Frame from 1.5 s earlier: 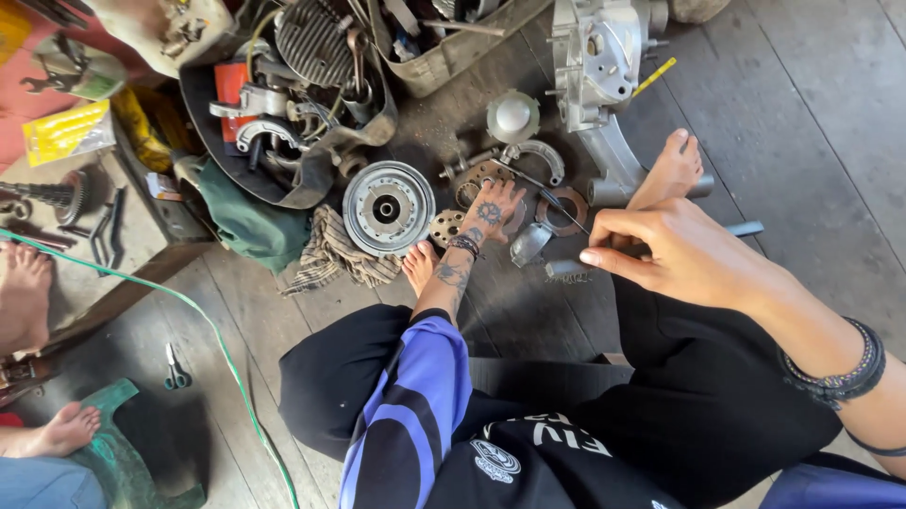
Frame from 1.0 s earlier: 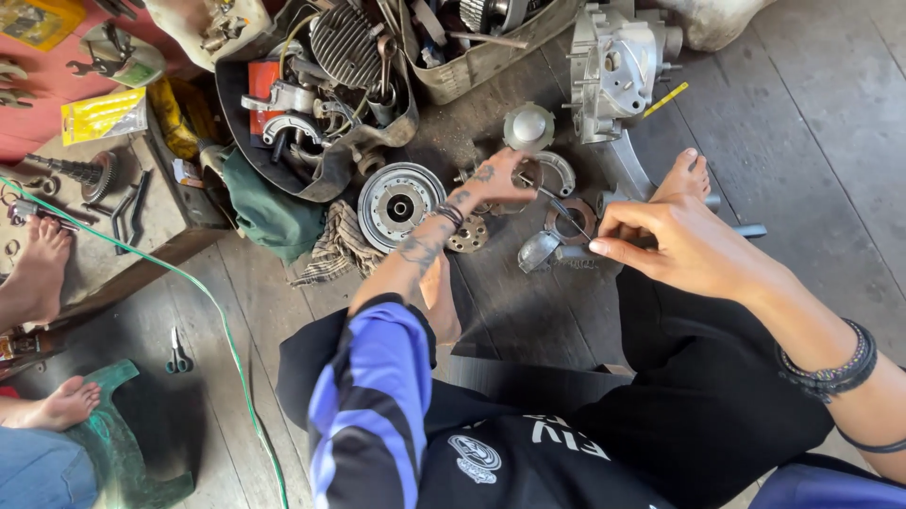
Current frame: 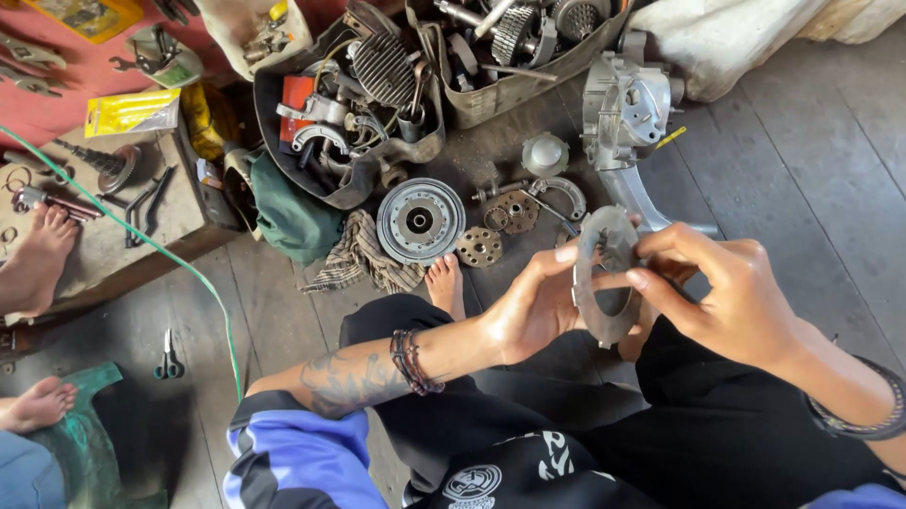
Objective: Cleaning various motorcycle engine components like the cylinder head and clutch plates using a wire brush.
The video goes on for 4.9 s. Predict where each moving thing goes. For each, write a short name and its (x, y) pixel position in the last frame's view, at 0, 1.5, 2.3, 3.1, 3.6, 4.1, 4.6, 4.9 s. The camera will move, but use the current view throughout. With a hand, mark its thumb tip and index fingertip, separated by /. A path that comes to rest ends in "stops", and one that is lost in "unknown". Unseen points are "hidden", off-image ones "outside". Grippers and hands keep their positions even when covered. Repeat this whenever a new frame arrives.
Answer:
ring-shaped steel clutch plate: (607, 276) (604, 273) (603, 263) (605, 269) (607, 276) (614, 276) (605, 294) (605, 294)
dark wire brush: (644, 263) (647, 285) (644, 294) (660, 286) (661, 295) (669, 280) (653, 312) (649, 317)
left hand: (564, 253)/(625, 251) (605, 315)/(612, 211) (603, 303)/(609, 205) (607, 317)/(615, 206) (609, 320)/(618, 206) (612, 329)/(623, 212) (598, 337)/(625, 221) (598, 339)/(623, 224)
right hand: (637, 281)/(644, 266) (634, 287)/(640, 279) (635, 289)/(642, 281) (640, 266)/(644, 261) (643, 272)/(649, 265) (648, 267)/(656, 262) (639, 296)/(654, 290) (636, 306)/(649, 301)

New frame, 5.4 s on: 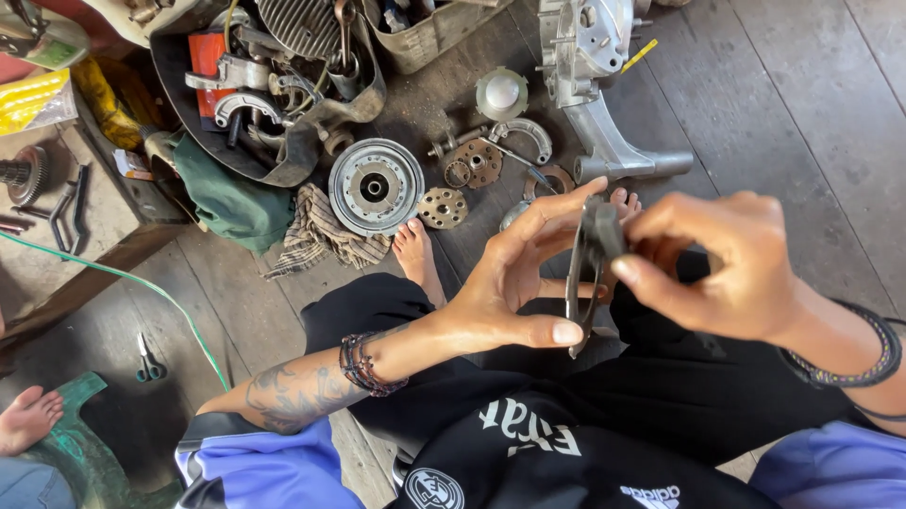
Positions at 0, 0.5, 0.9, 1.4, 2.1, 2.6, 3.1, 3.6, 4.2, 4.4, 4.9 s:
ring-shaped steel clutch plate: (582, 277) (583, 276) (587, 270) (583, 264) (581, 256) (550, 218) (561, 229) (557, 229) (534, 229) (517, 223) (500, 218)
dark wire brush: (640, 269) (633, 296) (645, 265) (635, 295) (634, 301) (621, 310) (620, 314) (615, 309) (614, 296) (608, 306) (597, 293)
left hand: (579, 340)/(599, 186) (579, 344)/(597, 186) (586, 339)/(599, 182) (583, 320)/(590, 174) (580, 307)/(584, 167) (537, 241)/(547, 149) (552, 264)/(558, 154) (553, 270)/(554, 154) (508, 255)/(543, 153) (488, 251)/(526, 145) (480, 262)/(503, 136)
right hand: (621, 268)/(637, 263) (619, 284)/(637, 279) (624, 262)/(643, 254) (617, 291)/(634, 282) (619, 300)/(634, 290) (615, 313)/(627, 304) (611, 312)/(622, 300) (609, 312)/(620, 301) (605, 302)/(618, 293) (604, 302)/(613, 295) (591, 291)/(600, 285)

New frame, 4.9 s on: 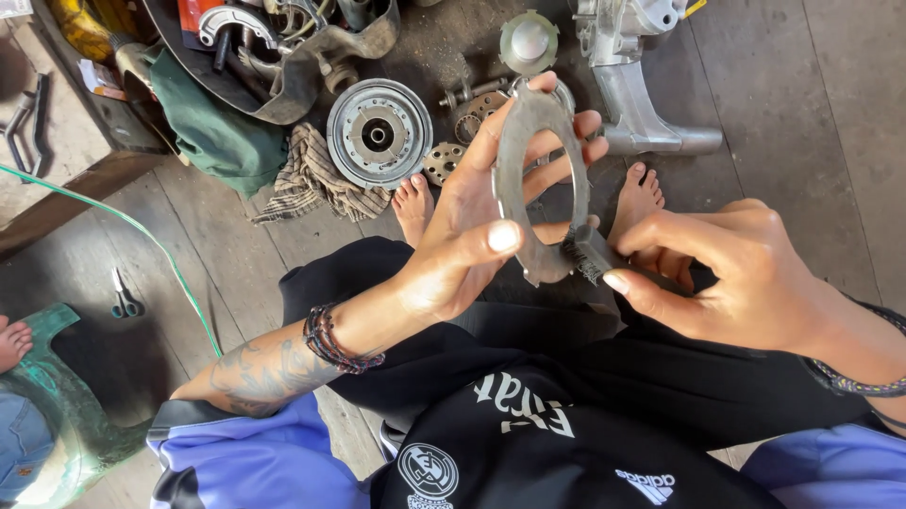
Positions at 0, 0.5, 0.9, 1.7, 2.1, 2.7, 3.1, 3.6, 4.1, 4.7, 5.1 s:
ring-shaped steel clutch plate: (541, 185) (541, 189) (545, 200) (601, 247) (614, 237) (617, 239) (628, 247) (623, 242) (616, 237) stops
dark wire brush: (630, 276) (630, 279) (636, 273) (687, 226) (680, 226) (683, 234) (695, 236) (695, 236) (682, 235) (676, 245) (675, 252)
left hand: (522, 238)/(547, 85) (524, 260)/(546, 78) (533, 287)/(562, 83) (573, 317)/(634, 142) (591, 306)/(642, 146) (602, 299)/(658, 152) (618, 313)/(667, 158) (618, 304)/(664, 149) (614, 298)/(655, 142) stops
right hand: (623, 273)/(635, 268) (622, 278)/(637, 273) (625, 260)/(641, 254) (664, 211)/(677, 200) (663, 209)/(679, 203) (660, 220)/(684, 214) (678, 221)/(694, 209) (675, 222)/(689, 208) (665, 219)/(683, 211) (660, 228)/(684, 224) (656, 240)/(680, 237)

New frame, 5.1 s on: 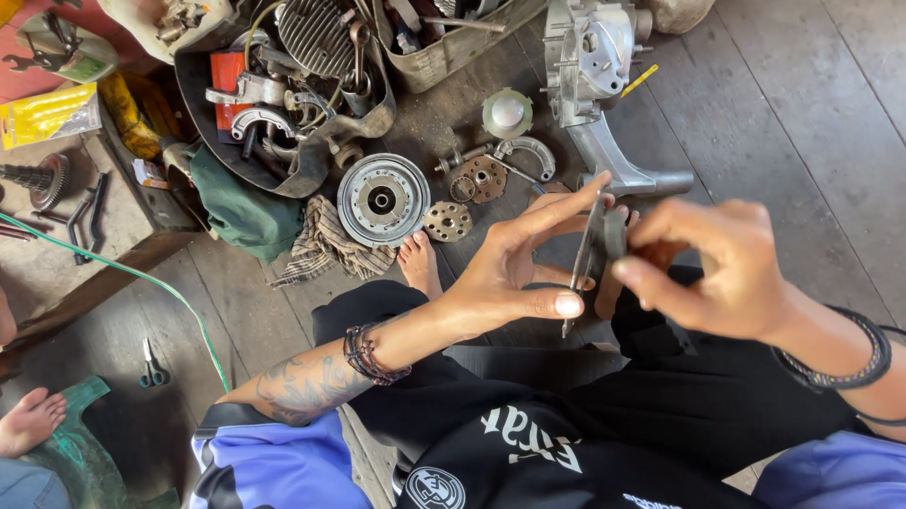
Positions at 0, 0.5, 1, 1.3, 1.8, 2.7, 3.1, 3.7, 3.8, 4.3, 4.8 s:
ring-shaped steel clutch plate: (583, 263) (576, 254) (558, 247) (553, 251) (567, 262) (544, 198) (561, 220) (500, 156) (497, 155) (533, 187) (524, 174)
dark wire brush: (640, 271) (637, 259) (615, 257) (607, 261) (625, 256) (638, 233) (646, 196) (577, 192) (562, 199) (624, 179) (630, 176)
left hand: (585, 312)/(606, 182) (574, 292)/(597, 179) (552, 263)/(576, 184) (544, 264)/(574, 192) (562, 266)/(595, 206) (518, 202)/(554, 138) (542, 256)/(581, 127) (447, 178)/(522, 116) (437, 171)/(518, 106) (469, 204)/(553, 98) (465, 193)/(549, 88)
right hand: (623, 262)/(643, 258) (615, 252)/(633, 244) (594, 234)/(594, 233) (589, 242)/(586, 240) (600, 257)/(615, 253) (627, 224)/(626, 224) (642, 209)/(646, 197) (582, 203)/(584, 201) (576, 199)/(577, 196) (605, 212)/(628, 178) (565, 232)/(595, 200)

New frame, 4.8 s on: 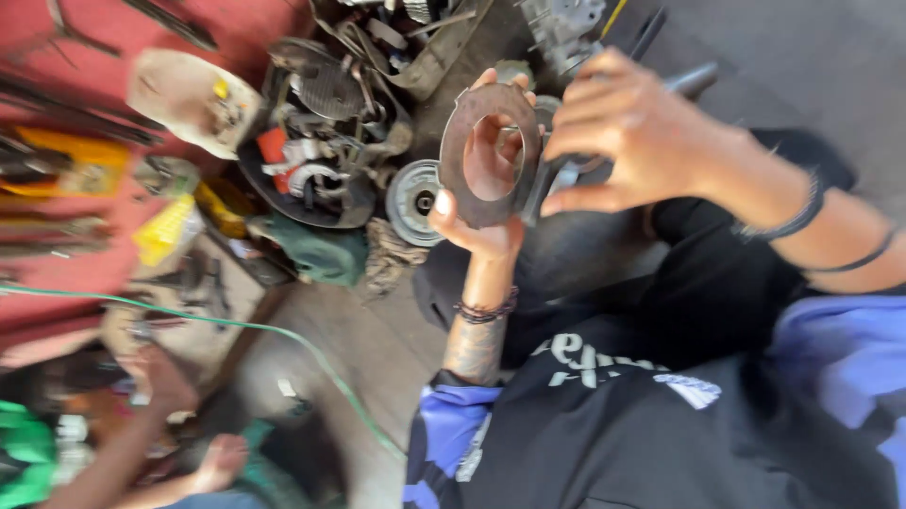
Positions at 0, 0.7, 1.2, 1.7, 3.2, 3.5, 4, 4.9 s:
ring-shaped steel clutch plate: (490, 156) (441, 195) (455, 211) (459, 222) (486, 229) (476, 227) (482, 227) (479, 238)
dark wire brush: (587, 124) (504, 147) (516, 181) (531, 235) (552, 183) (546, 193) (550, 184) (555, 184)
left hand: (442, 189)/(489, 74) (439, 253)/(450, 132) (470, 277)/(457, 149) (466, 296)/(468, 154) (514, 294)/(487, 163) (509, 292)/(470, 162) (512, 287)/(474, 159) (511, 305)/(474, 173)
right hand: (546, 195)/(563, 157) (492, 159)/(493, 145) (496, 194)/(531, 201) (504, 239)/(533, 244) (531, 175)/(571, 199) (523, 192)/(566, 204) (526, 187)/(569, 197) (532, 194)/(571, 191)

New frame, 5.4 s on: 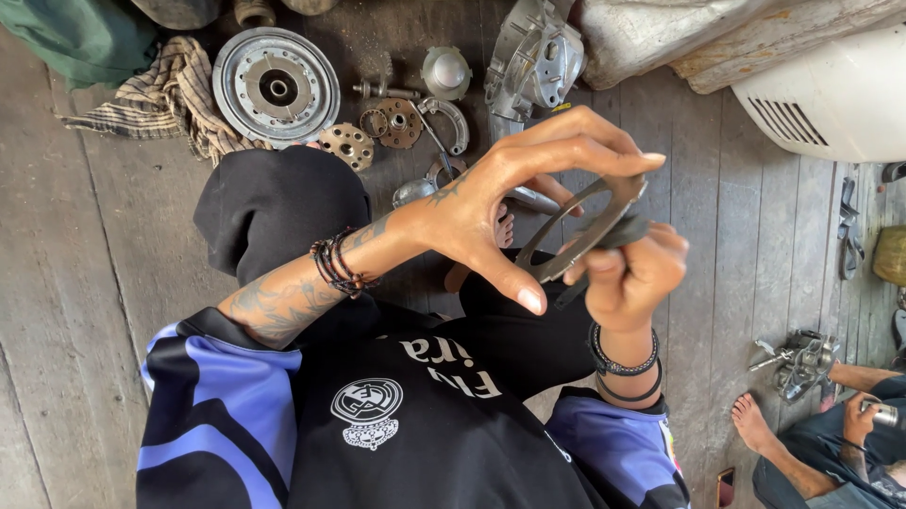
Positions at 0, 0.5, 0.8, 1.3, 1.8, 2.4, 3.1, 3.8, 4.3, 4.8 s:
ring-shaped steel clutch plate: (582, 229) (581, 234) (582, 225) (616, 215) (713, 247) (709, 336) (678, 494) (685, 430) (678, 363) (673, 346)
dark wire brush: (604, 254) (618, 259) (624, 246) (595, 271) (662, 285) (707, 329) outside (683, 460) (694, 399) (666, 380)
left hand: (545, 318)/(644, 172) (549, 313)/(645, 174) (560, 306)/(640, 162) (585, 310)/(668, 149) (684, 367)/(774, 148) (670, 431)/(789, 249) outside/(734, 447) (660, 499)/(714, 389) (671, 407)/(684, 328) (656, 389)/(684, 315)
right hand: (605, 248)/(583, 257) (596, 263)/(589, 276) (611, 244)/(598, 264) (597, 273)/(574, 284) (685, 263)/(619, 295) (739, 290)/(668, 336) outside/(638, 505) (698, 462)/(641, 457) (722, 405)/(658, 365) (669, 371)/(670, 353)

